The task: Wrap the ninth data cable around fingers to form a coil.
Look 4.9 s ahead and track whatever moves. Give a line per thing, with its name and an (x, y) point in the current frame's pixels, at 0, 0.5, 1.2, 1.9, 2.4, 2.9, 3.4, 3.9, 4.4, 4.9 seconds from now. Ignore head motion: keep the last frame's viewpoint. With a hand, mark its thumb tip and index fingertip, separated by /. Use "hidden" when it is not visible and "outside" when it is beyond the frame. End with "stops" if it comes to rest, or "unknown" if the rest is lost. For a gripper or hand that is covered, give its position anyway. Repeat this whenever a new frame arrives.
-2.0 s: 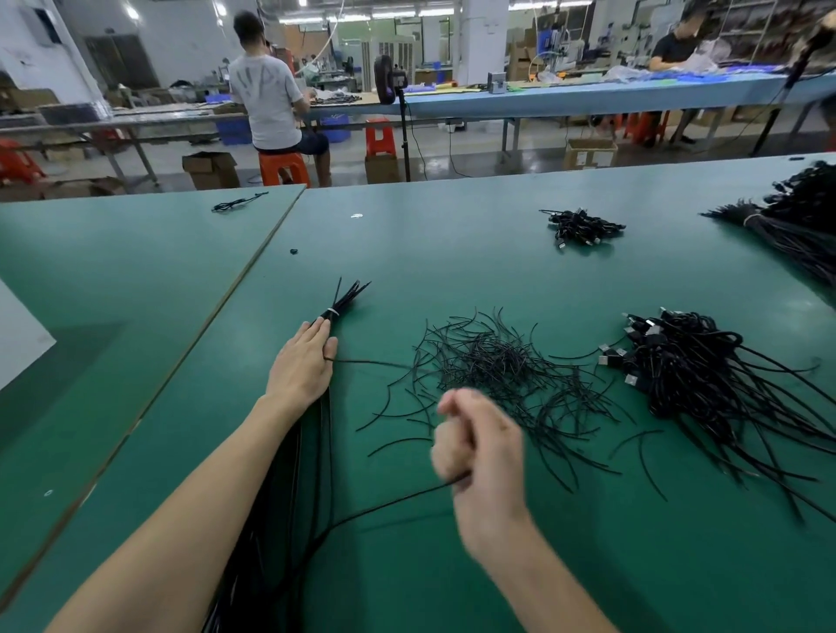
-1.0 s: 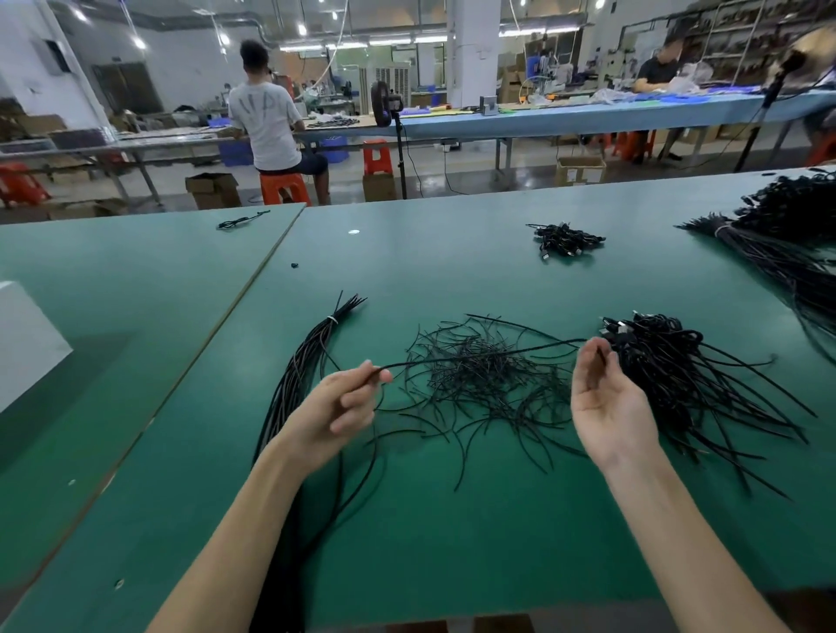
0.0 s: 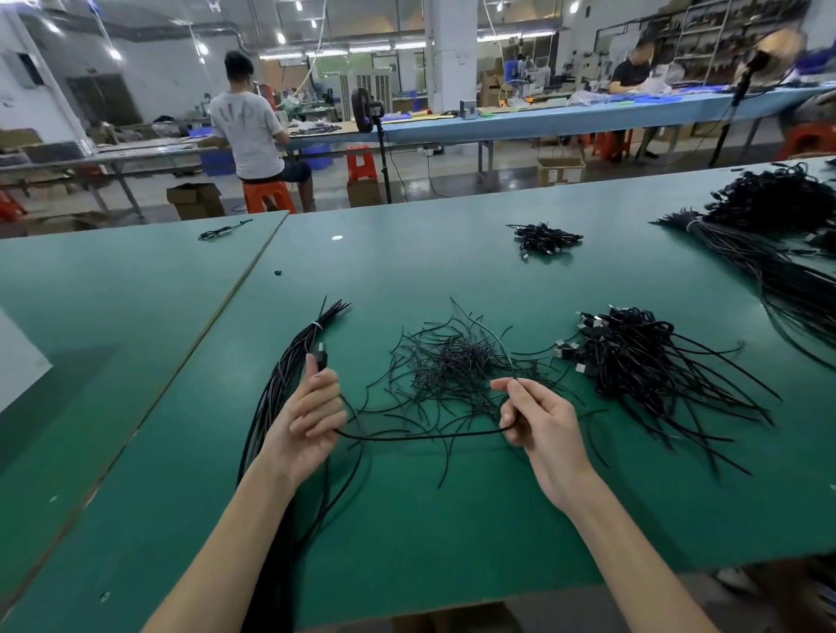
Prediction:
black USB data cable: (470, 433) (470, 424) (442, 438) (438, 429) (438, 425) (443, 416) (438, 426) (439, 423) (472, 410) (450, 388)
left hand: (323, 361)/(333, 383) (318, 358)/(319, 387) (355, 328)/(379, 321) (394, 354)/(426, 347) (390, 356)/(414, 352) (396, 356)/(430, 372) (369, 347)/(414, 341) (399, 334)/(422, 365) (487, 418)/(457, 425) (467, 384)/(474, 379)
right hand: (509, 386)/(492, 388) (510, 386)/(498, 381) (471, 414)/(478, 362) (445, 433)/(447, 434) (445, 427)/(462, 452) (454, 416)/(468, 447) (444, 428)/(458, 461) (445, 421)/(457, 454) (488, 399)/(472, 406) (480, 399)/(469, 410)

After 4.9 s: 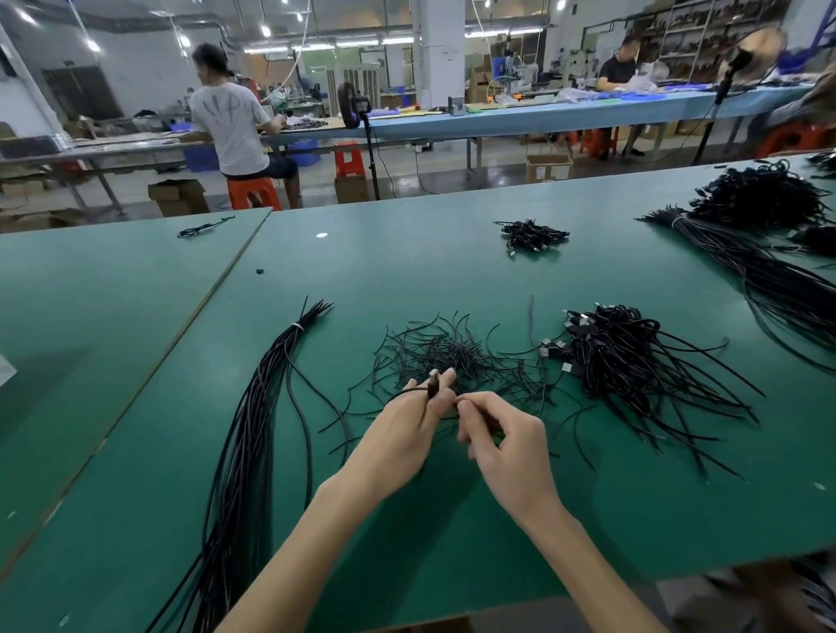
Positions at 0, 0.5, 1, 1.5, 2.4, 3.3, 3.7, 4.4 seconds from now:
black USB data cable: (432, 390) (423, 426) (431, 413) (427, 387) (401, 433) (426, 405) (427, 404) (423, 424)
left hand: (450, 387)/(458, 380) (429, 348)/(412, 411) (454, 436)/(432, 434) (399, 340)/(451, 340) (398, 379)/(369, 449) (400, 350)/(414, 382) (412, 362)/(403, 406) (417, 375)/(419, 427)
right hand: (463, 402)/(452, 413) (432, 419)/(458, 463) (466, 397)/(452, 419) (446, 410)/(448, 455) (433, 428)/(441, 452) (435, 428)/(429, 428) (430, 438)/(431, 447) (440, 427)/(433, 431)

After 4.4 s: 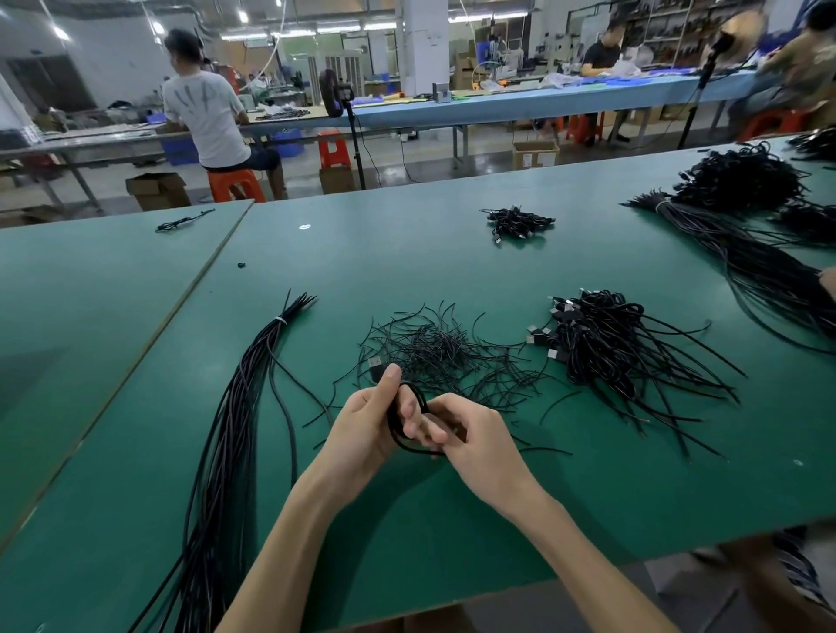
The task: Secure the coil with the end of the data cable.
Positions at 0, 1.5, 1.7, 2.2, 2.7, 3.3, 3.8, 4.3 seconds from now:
left hand: (400, 366)/(403, 418) (398, 368)/(404, 424) (388, 368)/(385, 422) (393, 382)/(396, 424) (404, 381)/(410, 421) (404, 401)/(408, 409) (409, 399)/(419, 389) (406, 401)/(415, 406)
right hand: (425, 418)/(418, 421) (431, 410)/(425, 417) (430, 409)/(429, 417) (431, 414)/(417, 417) (403, 432)/(408, 406) (420, 425)/(420, 389) (418, 430)/(405, 405) (411, 434)/(404, 418)

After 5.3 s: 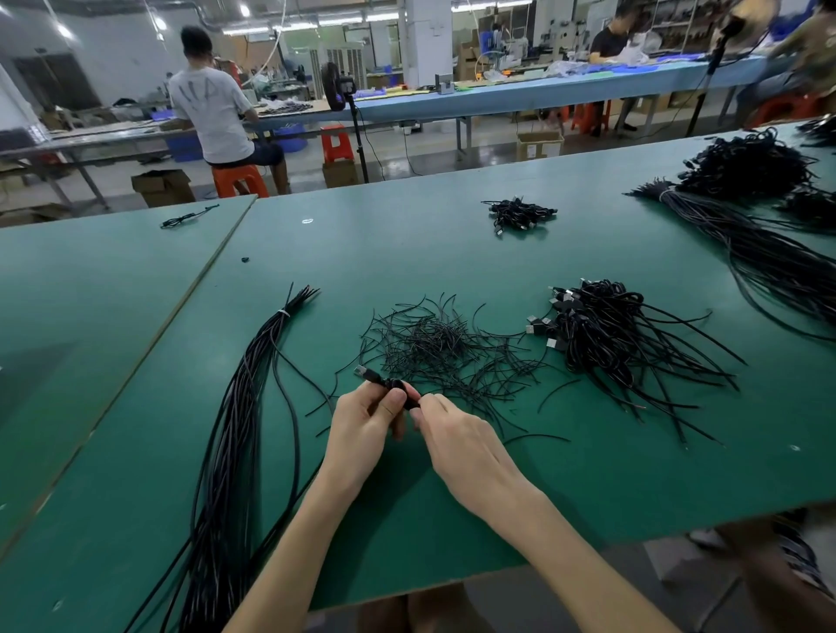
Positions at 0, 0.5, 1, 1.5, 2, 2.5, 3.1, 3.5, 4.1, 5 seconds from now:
black USB data cable: (406, 399) (470, 357) (476, 355) (467, 361) (434, 372) (430, 376) (423, 385) (423, 386) (430, 385) (432, 383)
thin black twist tie: hidden hidden hidden (452, 380) (459, 396) (453, 397) (438, 394) (435, 395) (424, 393) (428, 392)
left hand: (397, 391)/(411, 399) (417, 353)/(426, 340) (419, 348)/(417, 349) (458, 375)/(442, 363) (449, 389)/(445, 367) (443, 392)/(450, 360) (438, 401)/(443, 354) (435, 401)/(449, 383) (436, 398)/(424, 406) (422, 397)/(438, 394)
right hand: (413, 410)/(428, 431) (476, 365)/(460, 394) (480, 365)/(462, 394) (473, 366)/(457, 400) (448, 384)/(431, 407) (438, 385)/(428, 416) (436, 392)/(420, 417) (435, 393)/(418, 418) (446, 380)/(443, 419) (445, 381)/(445, 421)

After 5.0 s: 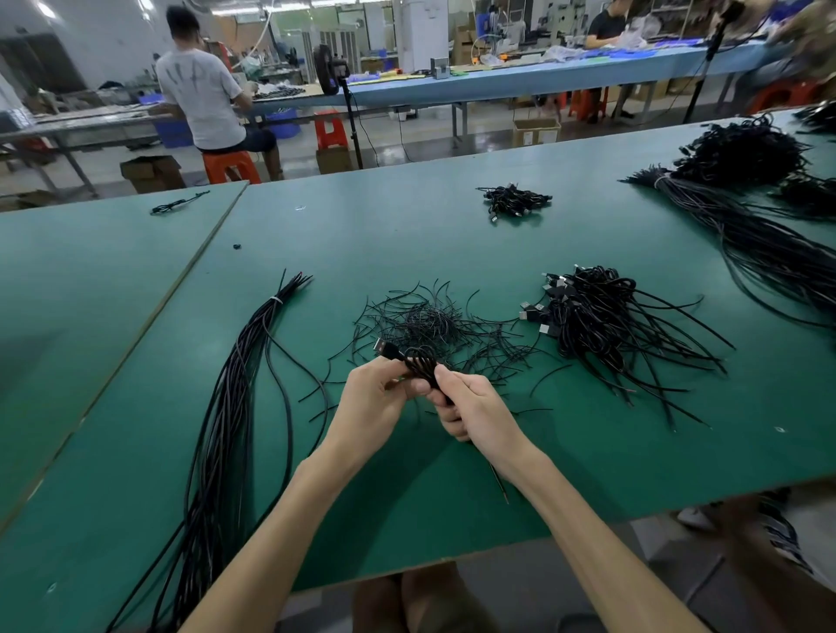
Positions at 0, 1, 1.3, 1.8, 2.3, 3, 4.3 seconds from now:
left hand: (415, 382)/(431, 379) (399, 381)/(422, 382) (396, 378)/(411, 385) (403, 382)/(410, 391) (413, 384)/(410, 380) (416, 386)/(406, 385) (426, 368)/(417, 386)
right hand: (438, 366)/(437, 405) (427, 370)/(417, 406) (421, 367)/(421, 416) (423, 372)/(423, 415) (430, 368)/(437, 410) (431, 369)/(442, 409) (441, 363)/(433, 380)

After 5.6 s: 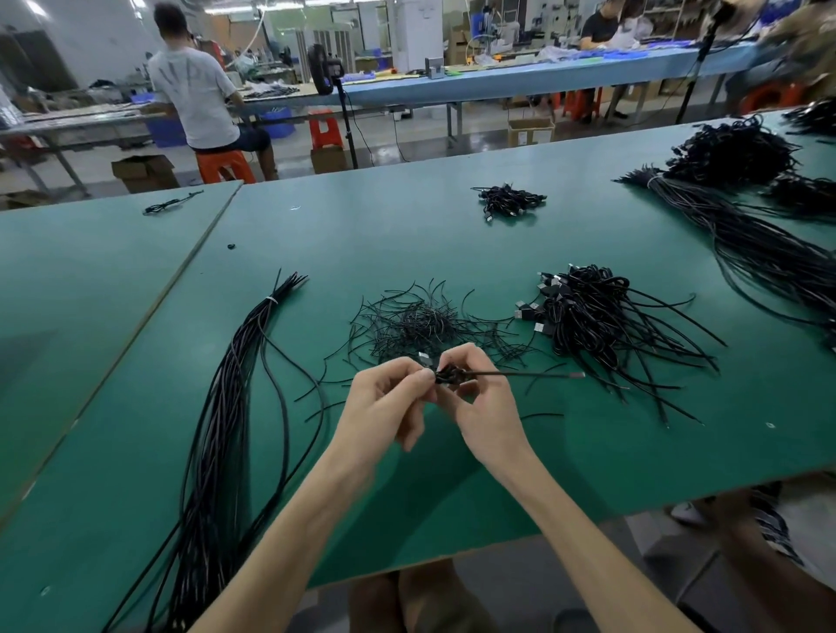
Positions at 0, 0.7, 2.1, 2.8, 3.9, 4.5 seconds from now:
black USB data cable: (451, 375) (430, 370) (424, 375) (434, 381) (422, 378) (424, 378)
thin black twist tie: (435, 375) (423, 370) (414, 369) (424, 382) (417, 385) (416, 383)
left hand: (427, 373)/(427, 403) (414, 369)/(410, 384) (402, 364)/(399, 382) (418, 385)/(411, 411) (410, 384)/(401, 406) (412, 383)/(413, 412)
right hand: (423, 386)/(438, 375) (432, 361)/(417, 378) (441, 359)/(435, 371) (427, 391)/(421, 380) (412, 401)/(425, 393) (422, 396)/(426, 389)

